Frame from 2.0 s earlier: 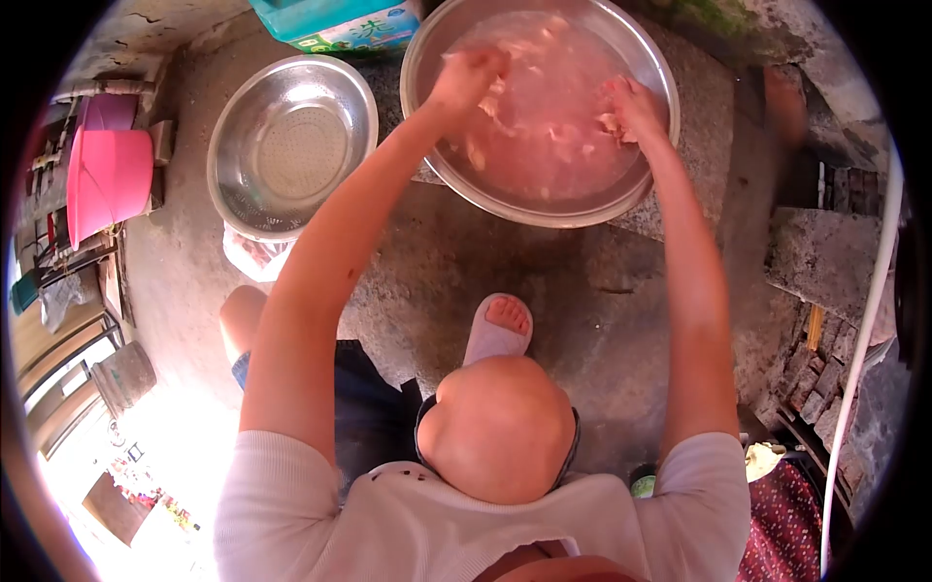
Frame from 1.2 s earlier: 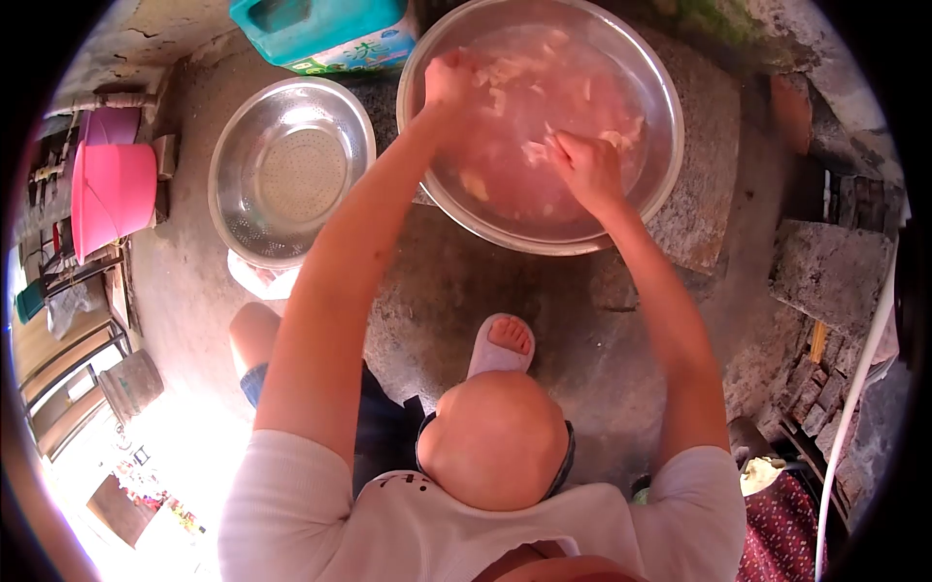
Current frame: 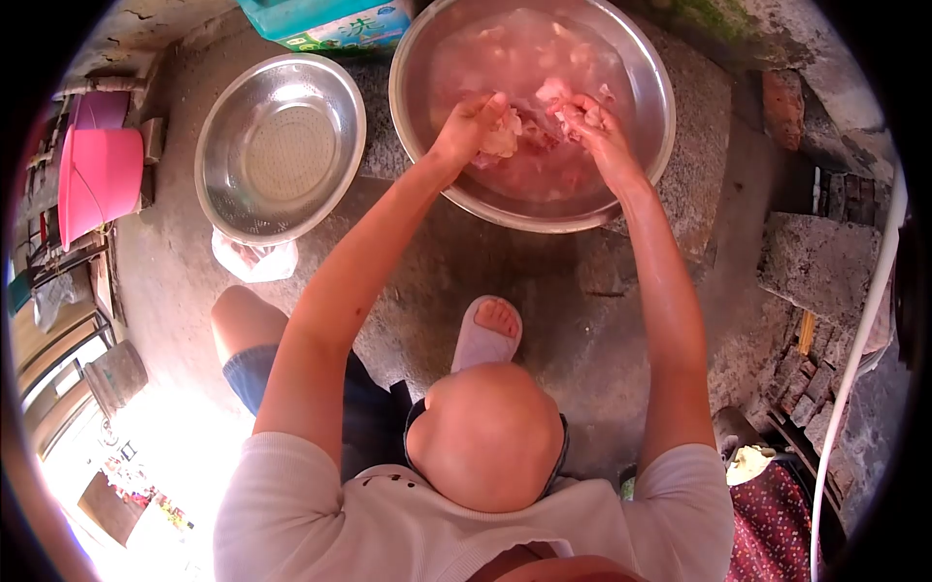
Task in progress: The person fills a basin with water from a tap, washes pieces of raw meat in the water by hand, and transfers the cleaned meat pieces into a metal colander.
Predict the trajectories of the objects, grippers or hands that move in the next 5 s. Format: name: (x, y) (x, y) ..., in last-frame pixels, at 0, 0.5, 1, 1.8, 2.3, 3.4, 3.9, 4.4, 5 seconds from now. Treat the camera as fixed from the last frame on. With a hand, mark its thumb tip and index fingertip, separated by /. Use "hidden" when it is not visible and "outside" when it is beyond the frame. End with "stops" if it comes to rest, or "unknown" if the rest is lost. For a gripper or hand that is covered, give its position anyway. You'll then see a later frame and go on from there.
dark red liver-like meat piece: hidden hidden hidden hidden hidden (545, 121) (526, 135) (534, 152) (534, 166)
handful of raw meat pieces: (499, 134) (490, 130) (525, 149) (505, 140) (503, 147) hidden hidden hidden hidden
handful of raw meat pieces: (562, 105) (580, 143) (550, 163) (575, 144) hidden hidden hidden hidden hidden
left hand: (503, 101)/(507, 116) (474, 126)/(479, 110) (530, 121)/(541, 126) (505, 147)/(517, 133) (502, 166)/(509, 156) (534, 123)/(562, 123) (525, 132)/(549, 119) (537, 166)/(545, 136) (534, 172)/(546, 146)
right hand: (566, 112)/(557, 102) (598, 131)/(588, 133) (540, 124)/(535, 123) (574, 129)/(562, 126) (509, 107)/(503, 91) (566, 110)/(547, 105) (570, 127)/(571, 97) (575, 159)/(578, 135) (576, 153)/(573, 140)

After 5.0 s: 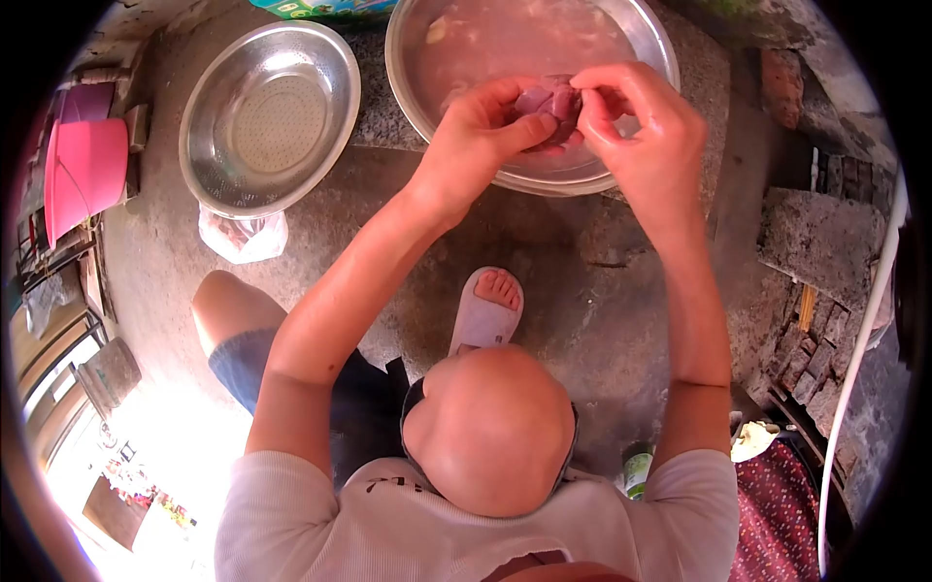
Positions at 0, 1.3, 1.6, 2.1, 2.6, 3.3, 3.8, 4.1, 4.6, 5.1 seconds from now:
dark red liver-like meat piece: (549, 111) (557, 108) (560, 117) (560, 118) (568, 134) (562, 129) (566, 122) (571, 119) (571, 115) (579, 124)
left hand: (549, 117)/(559, 94) (555, 103)/(563, 94) (568, 112)/(574, 105) (578, 117)/(583, 109) (565, 111)/(579, 112) (550, 120)/(573, 109) (551, 104)/(562, 105) (550, 105)/(562, 107) (563, 117)/(556, 112) (550, 111)/(562, 112)
right hand: (595, 97)/(593, 81) (595, 118)/(602, 100) (597, 117)/(600, 106) (606, 117)/(606, 105) (603, 122)/(601, 111) (602, 128)/(606, 111) (627, 124)/(630, 116) (585, 143)/(602, 131) (601, 135)/(602, 127) (635, 129)/(627, 129)

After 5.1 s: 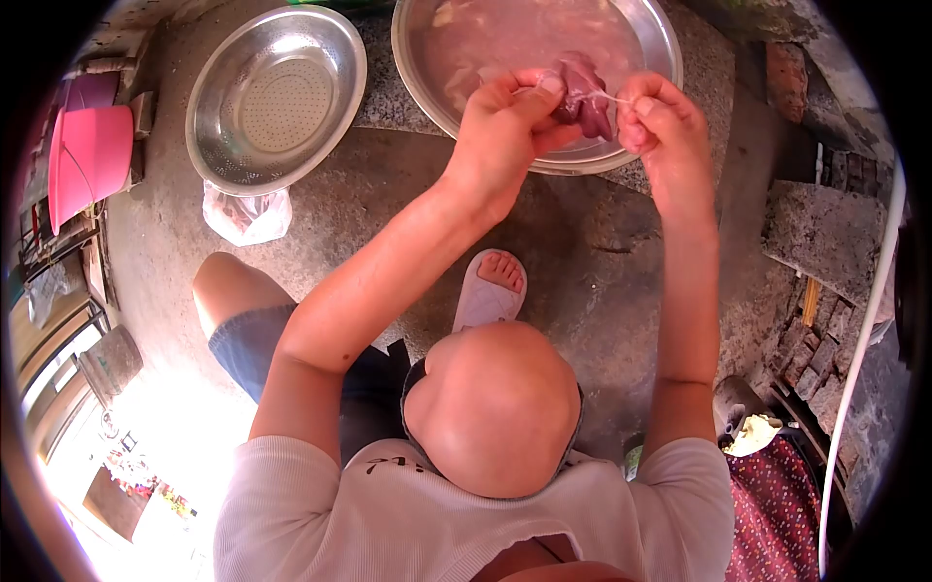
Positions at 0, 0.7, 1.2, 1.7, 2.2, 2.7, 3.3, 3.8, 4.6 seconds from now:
dark red liver-like meat piece: (581, 95) (495, 46) (534, 47) (584, 65) (595, 71) (611, 56) (612, 74) (591, 63) (570, 65)
left hand: (552, 82)/(564, 84) (497, 58)/(490, 44) (534, 37)/(552, 39) (568, 53)/(569, 43) (576, 49)/(591, 55) (596, 83)/(593, 53) (578, 87)/(586, 34) (582, 70)/(596, 70) (554, 70)/(586, 68)
right hand: (636, 99)/(628, 100) (596, 73)/(595, 70) (597, 82)/(592, 69) (598, 68)/(600, 50) (628, 68)/(614, 53) (637, 74)/(630, 52) (620, 105)/(641, 61) (595, 88)/(620, 55) (584, 96)/(602, 60)

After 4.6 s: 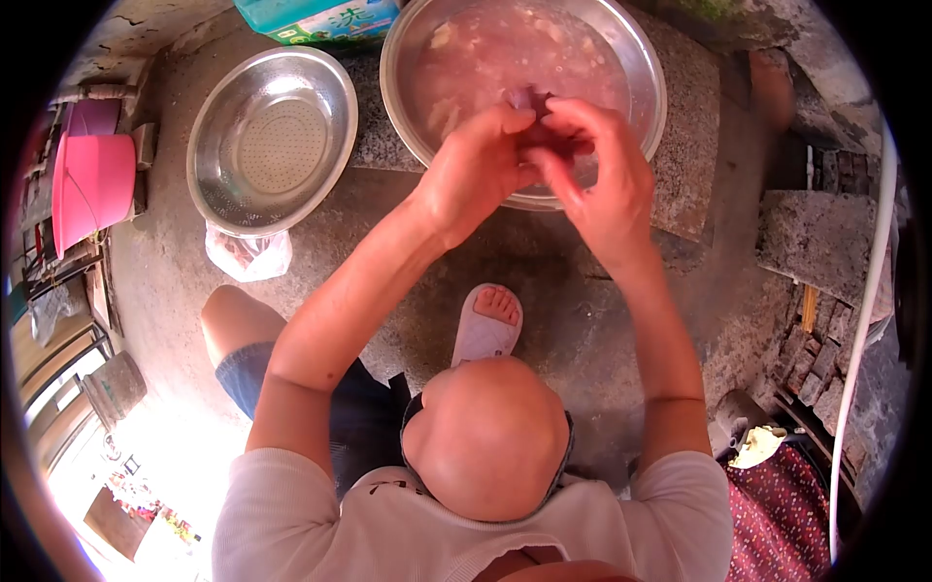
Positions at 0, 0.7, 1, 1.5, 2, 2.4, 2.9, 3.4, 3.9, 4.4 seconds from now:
dark red liver-like meat piece: (539, 119) (553, 125) (479, 71) (447, 75) (397, 84) (283, 107) (313, 113) stops
left hand: (529, 118)/(562, 112) (543, 117)/(576, 99) (487, 72)/(473, 74) (489, 98)/(488, 91) (407, 59)/(420, 62) (293, 116)/(284, 118) (516, 146)/(523, 131) (531, 143)/(537, 135) (531, 154)/(532, 141) (517, 151)/(522, 144)
right hand: (560, 141)/(574, 105) (603, 141)/(605, 115) (585, 110)/(585, 107) (558, 124)/(555, 103) (516, 132)/(508, 103) (441, 129)/(433, 112) (534, 123)/(524, 113) (580, 104)/(562, 89) (546, 134)/(547, 123) (543, 144)/(541, 128)

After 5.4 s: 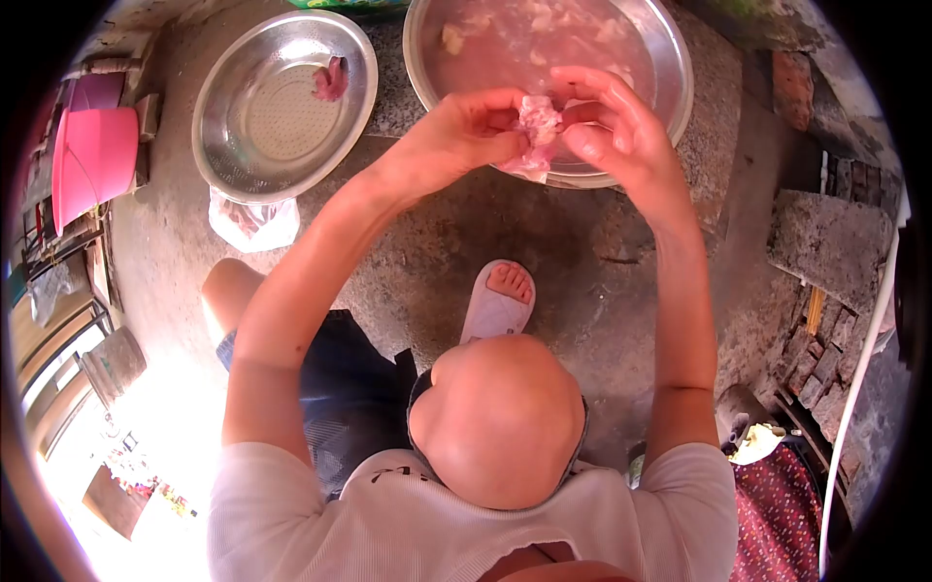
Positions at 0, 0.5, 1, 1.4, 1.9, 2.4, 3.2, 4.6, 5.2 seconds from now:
pale pink meat chunk: (534, 135) (515, 148) (399, 145) (275, 176) (215, 221) (223, 218) (216, 202) (204, 258) (326, 84)
left hand: (531, 143)/(545, 115) (504, 161)/(539, 125) (315, 154)/(343, 168) (174, 237)/(197, 231) (145, 280)/(158, 267) (149, 271)/(163, 258) (151, 261)/(165, 254) (158, 290)/(166, 281) (250, 137)/(265, 105)
right hand: (573, 121)/(561, 85) (548, 133)/(539, 91) (359, 128)/(335, 127) (177, 222)/(163, 226) (138, 270)/(140, 270) (151, 268)/(147, 260) (159, 246)/(168, 248) (214, 219)/(212, 209) (384, 86)/(375, 100)

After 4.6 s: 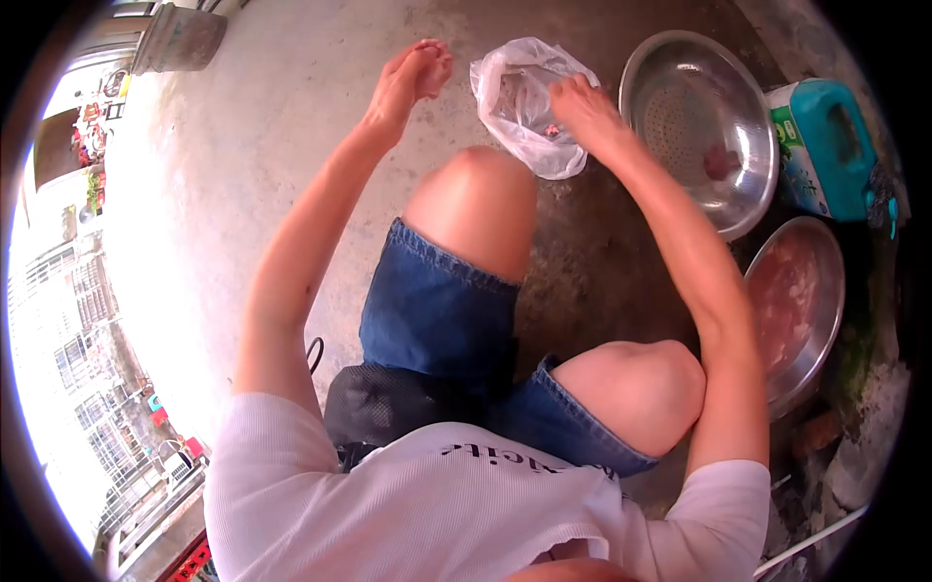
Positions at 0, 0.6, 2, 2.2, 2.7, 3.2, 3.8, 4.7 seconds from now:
pale pink meat chunk: (434, 70) (781, 255) (779, 349) (766, 343) (662, 98) stops
handful of pink and white meat pieces: hidden hidden hidden hidden hidden (761, 327) (772, 327) (793, 342)
handful of pink meat chunks: hidden hidden hidden hidden hidden (779, 374) (790, 402) (783, 387)
left hand: (430, 54)/(447, 59) (798, 290)/(806, 280) (781, 359)/(788, 358) (782, 349)/(785, 346) (753, 252)/(764, 249) (787, 338)/(788, 332) (788, 317)/(790, 319) (803, 325)/(813, 330)
right hand: (553, 92)/(555, 80) (798, 329)/(787, 318) (789, 376)/(802, 360) (782, 362)/(791, 348) (756, 333)/(775, 316) (775, 352)/(770, 342) (794, 381)/(795, 361) (788, 362)/(787, 347)

